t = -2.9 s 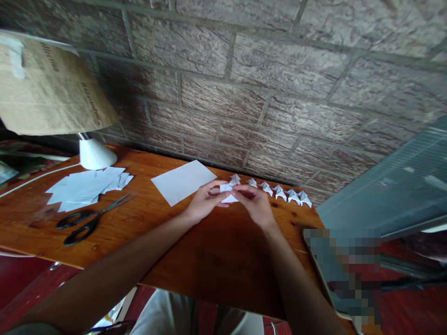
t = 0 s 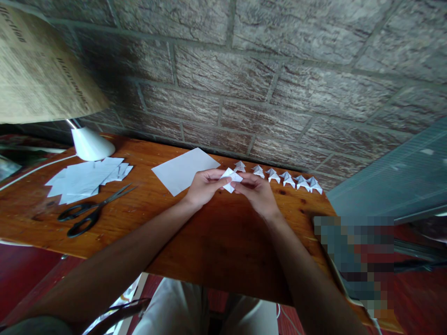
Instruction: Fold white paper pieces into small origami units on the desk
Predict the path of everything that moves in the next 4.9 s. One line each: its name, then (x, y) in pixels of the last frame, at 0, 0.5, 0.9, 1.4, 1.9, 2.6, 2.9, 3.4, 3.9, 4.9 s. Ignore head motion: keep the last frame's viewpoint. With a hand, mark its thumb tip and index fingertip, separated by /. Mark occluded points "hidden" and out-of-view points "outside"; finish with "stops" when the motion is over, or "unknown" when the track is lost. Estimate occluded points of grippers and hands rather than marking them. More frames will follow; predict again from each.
left hand: (234, 179)/(232, 174) (233, 180)/(234, 174) (234, 181)/(236, 176) (234, 182)/(237, 178) (233, 181)/(232, 178) (229, 172)/(230, 174) (228, 171)/(230, 173) (228, 170)/(228, 176) (234, 180)/(235, 175) (235, 185)/(235, 177)
right hand: (233, 184)/(233, 176) (234, 184)/(232, 177) (235, 183)/(232, 178) (234, 182)/(233, 182) (238, 177)/(237, 175) (233, 179)/(234, 179) (233, 179)/(233, 178) (231, 181)/(233, 181) (236, 177)/(233, 179) (235, 179)/(233, 182)

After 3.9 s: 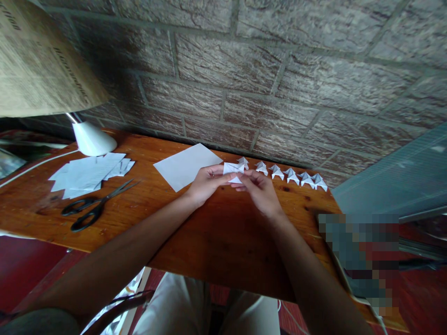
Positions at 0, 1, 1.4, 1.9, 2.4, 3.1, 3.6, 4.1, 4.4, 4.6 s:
left hand: (237, 176)/(238, 171) (238, 182)/(238, 173) (236, 177)/(239, 170) (236, 180)/(237, 174) (236, 183)/(237, 174) (236, 174)/(237, 174) (236, 172)/(236, 176) (232, 170)/(231, 176) stops
right hand: (239, 173)/(236, 175) (239, 175)/(237, 178) (239, 176)/(237, 177) (237, 179)/(235, 183) (236, 178)/(238, 186) (235, 178)/(237, 184) (234, 178)/(238, 188) stops

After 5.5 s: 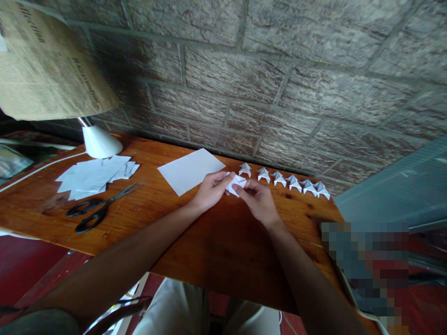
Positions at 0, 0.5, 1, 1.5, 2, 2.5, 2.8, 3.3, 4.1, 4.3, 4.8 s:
small folded white paper square: (235, 184) (235, 184) (238, 181) (238, 182) (236, 184) (239, 194) stops
left hand: (236, 174)/(236, 183) (234, 172)/(235, 182) (235, 173)/(238, 176) (234, 175)/(238, 176) (238, 177)/(238, 182) (242, 185)/(241, 192) (241, 188)/(241, 194) stops
right hand: (234, 188)/(237, 191) (235, 186)/(242, 192) (237, 184)/(241, 190) (237, 185)/(240, 189) (237, 186)/(238, 184) (245, 182)/(241, 183) stops

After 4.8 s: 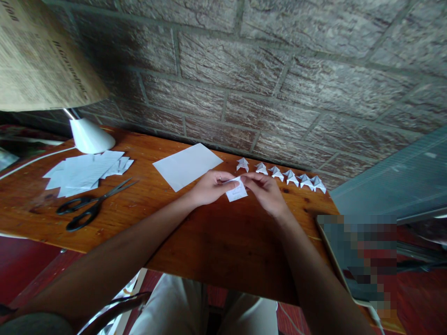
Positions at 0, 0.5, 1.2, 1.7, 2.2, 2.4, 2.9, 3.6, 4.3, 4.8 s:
left hand: (240, 184)/(239, 187) (241, 185)/(240, 187) (241, 183)/(239, 177) (241, 184)/(239, 171) (241, 184)/(239, 177) (241, 185)/(239, 177) (240, 186)/(239, 176) (239, 184)/(238, 178) stops

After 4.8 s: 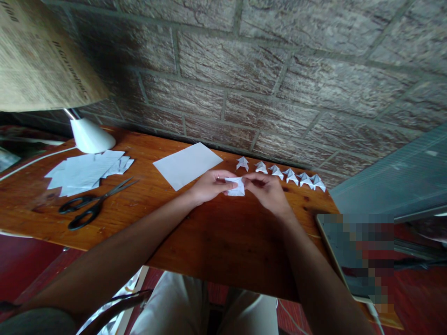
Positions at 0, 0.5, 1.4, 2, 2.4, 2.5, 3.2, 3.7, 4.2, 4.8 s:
small folded white paper square: (235, 187) (235, 186) (235, 187) (235, 188) (234, 182) (233, 180) (231, 172) (232, 170) stops
left hand: (239, 186)/(239, 180) (240, 184)/(240, 180) (239, 182)/(239, 181) (240, 184)/(240, 183) (239, 183)/(238, 176) (239, 181)/(237, 174) (236, 172)/(233, 165) (228, 159)/(232, 164) (235, 169)/(237, 167) (233, 169)/(231, 165)
right hand: (243, 181)/(239, 180) (242, 180)/(240, 180) (240, 180)/(237, 180) (242, 180)/(239, 182) (243, 175)/(241, 179) (244, 174)/(242, 179) (241, 175)/(240, 180) (242, 173)/(241, 178) (240, 174)/(238, 181) (238, 174)/(236, 179)

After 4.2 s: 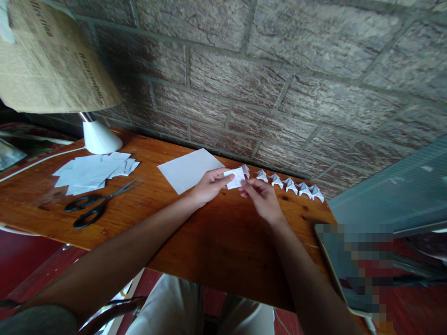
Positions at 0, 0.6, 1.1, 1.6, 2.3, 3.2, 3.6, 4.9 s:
small folded white paper square: (235, 178) (235, 174) (235, 185) (236, 187) (237, 189) (233, 184) (234, 186) (229, 186)
right hand: (242, 181)/(240, 188) (240, 181)/(238, 186) (241, 184)/(240, 179) (240, 184)/(239, 179) (243, 185)/(240, 184) (238, 183)/(237, 177) (239, 183)/(238, 180) (233, 184)/(231, 187)

